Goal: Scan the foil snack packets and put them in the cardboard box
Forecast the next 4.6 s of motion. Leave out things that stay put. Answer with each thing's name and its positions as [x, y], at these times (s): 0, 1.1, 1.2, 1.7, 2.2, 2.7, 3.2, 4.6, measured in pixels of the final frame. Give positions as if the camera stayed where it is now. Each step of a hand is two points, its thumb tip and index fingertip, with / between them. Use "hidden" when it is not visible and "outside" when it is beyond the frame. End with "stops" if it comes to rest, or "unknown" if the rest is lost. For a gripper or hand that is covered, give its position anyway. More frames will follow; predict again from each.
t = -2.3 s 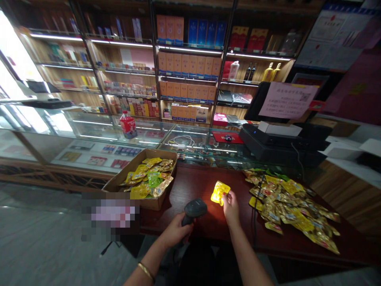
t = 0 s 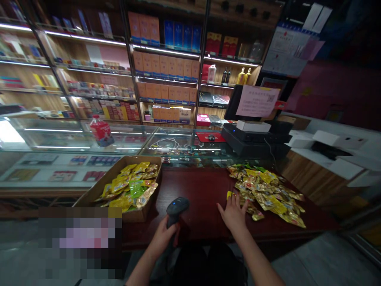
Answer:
black handheld barcode scanner: [177, 208] [183, 208] [184, 211] [185, 212] [185, 210] [182, 209] stops
yellow snack packet: [230, 197] [215, 191] [211, 189] [210, 191] [208, 190] hidden hidden hidden
gold foil snack packet: hidden [233, 190] [233, 190] [233, 190] [233, 190] [233, 190] [230, 187] [206, 187]
right hand: [222, 205]/[230, 198] [210, 193]/[210, 193] [209, 190]/[208, 191] [209, 194]/[209, 193] [207, 193]/[206, 193] [174, 170]/[173, 166] [230, 189]/[234, 186] [208, 192]/[210, 186]

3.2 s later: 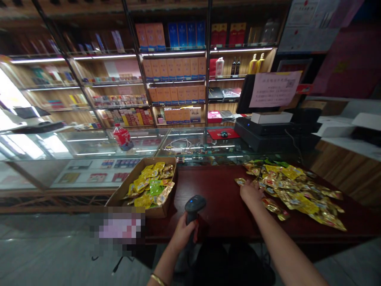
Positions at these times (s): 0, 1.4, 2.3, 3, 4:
gold foil snack packet: [242, 183] [217, 184] hidden hidden hidden
gold foil packet with red label: [276, 209] [276, 209] [266, 199] [248, 187] [216, 190]
right hand: [243, 185]/[246, 181] [220, 188]/[222, 183] [260, 198]/[260, 192] [252, 187]/[248, 184] [219, 189]/[216, 188]

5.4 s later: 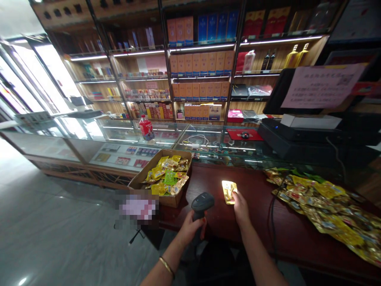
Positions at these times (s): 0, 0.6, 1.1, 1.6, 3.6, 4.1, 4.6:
gold foil packet with red label: [229, 192] [229, 191] [222, 194] [220, 195] hidden hidden hidden
right hand: [233, 192]/[229, 192] [233, 192]/[229, 192] [225, 194]/[222, 191] [224, 196]/[219, 192] [263, 173]/[267, 172] [263, 199]/[259, 193] [268, 203]/[256, 196]

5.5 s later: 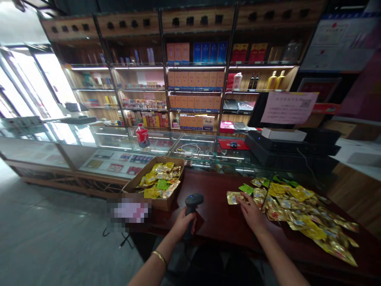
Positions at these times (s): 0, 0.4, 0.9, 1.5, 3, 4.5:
gold foil snack packet: [235, 198] [217, 194] [216, 196] [215, 196] [182, 171] hidden
gold foil snack packet: hidden [244, 209] [244, 209] [244, 209] [244, 209] [222, 196]
right hand: [240, 202]/[233, 195] [219, 199]/[223, 190] [217, 201]/[219, 194] [219, 203]/[218, 195] [194, 177]/[196, 172] [225, 203]/[223, 198]

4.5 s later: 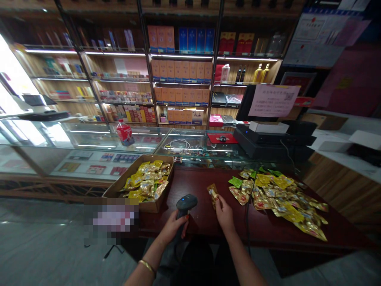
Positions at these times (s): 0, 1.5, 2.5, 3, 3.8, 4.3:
gold foil snack packet: [239, 195] [239, 195] [216, 194] [211, 190] hidden hidden
green snack packet: [236, 182] [236, 182] [236, 182] [236, 182] [236, 182] [219, 186]
left hand: [188, 215]/[190, 213] [186, 211]/[188, 208] [192, 221]/[192, 223] [189, 213]/[187, 215] [187, 213]/[186, 213] [188, 212]/[188, 211]
right hand: [217, 200]/[215, 195] [214, 184]/[216, 176] [221, 195]/[216, 189] [211, 191]/[211, 186] [206, 179]/[205, 173] [219, 190]/[221, 190]

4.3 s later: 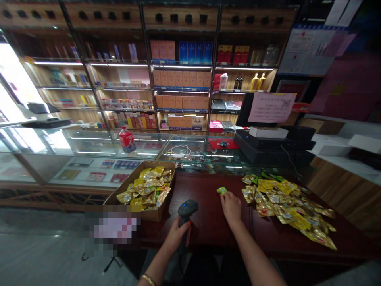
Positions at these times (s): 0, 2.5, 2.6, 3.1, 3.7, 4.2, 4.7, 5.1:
green snack packet: [223, 191] [130, 205] stops
gold foil snack packet: [249, 193] [249, 193] [249, 193] [238, 196] [217, 200] [214, 200] [213, 202] [209, 203]
right hand: [222, 196]/[224, 197] [158, 184]/[151, 183] [184, 177]/[179, 174] [232, 200]/[231, 195] [216, 199]/[218, 195] [217, 203]/[218, 196] [218, 205]/[217, 198] [213, 207]/[212, 200]

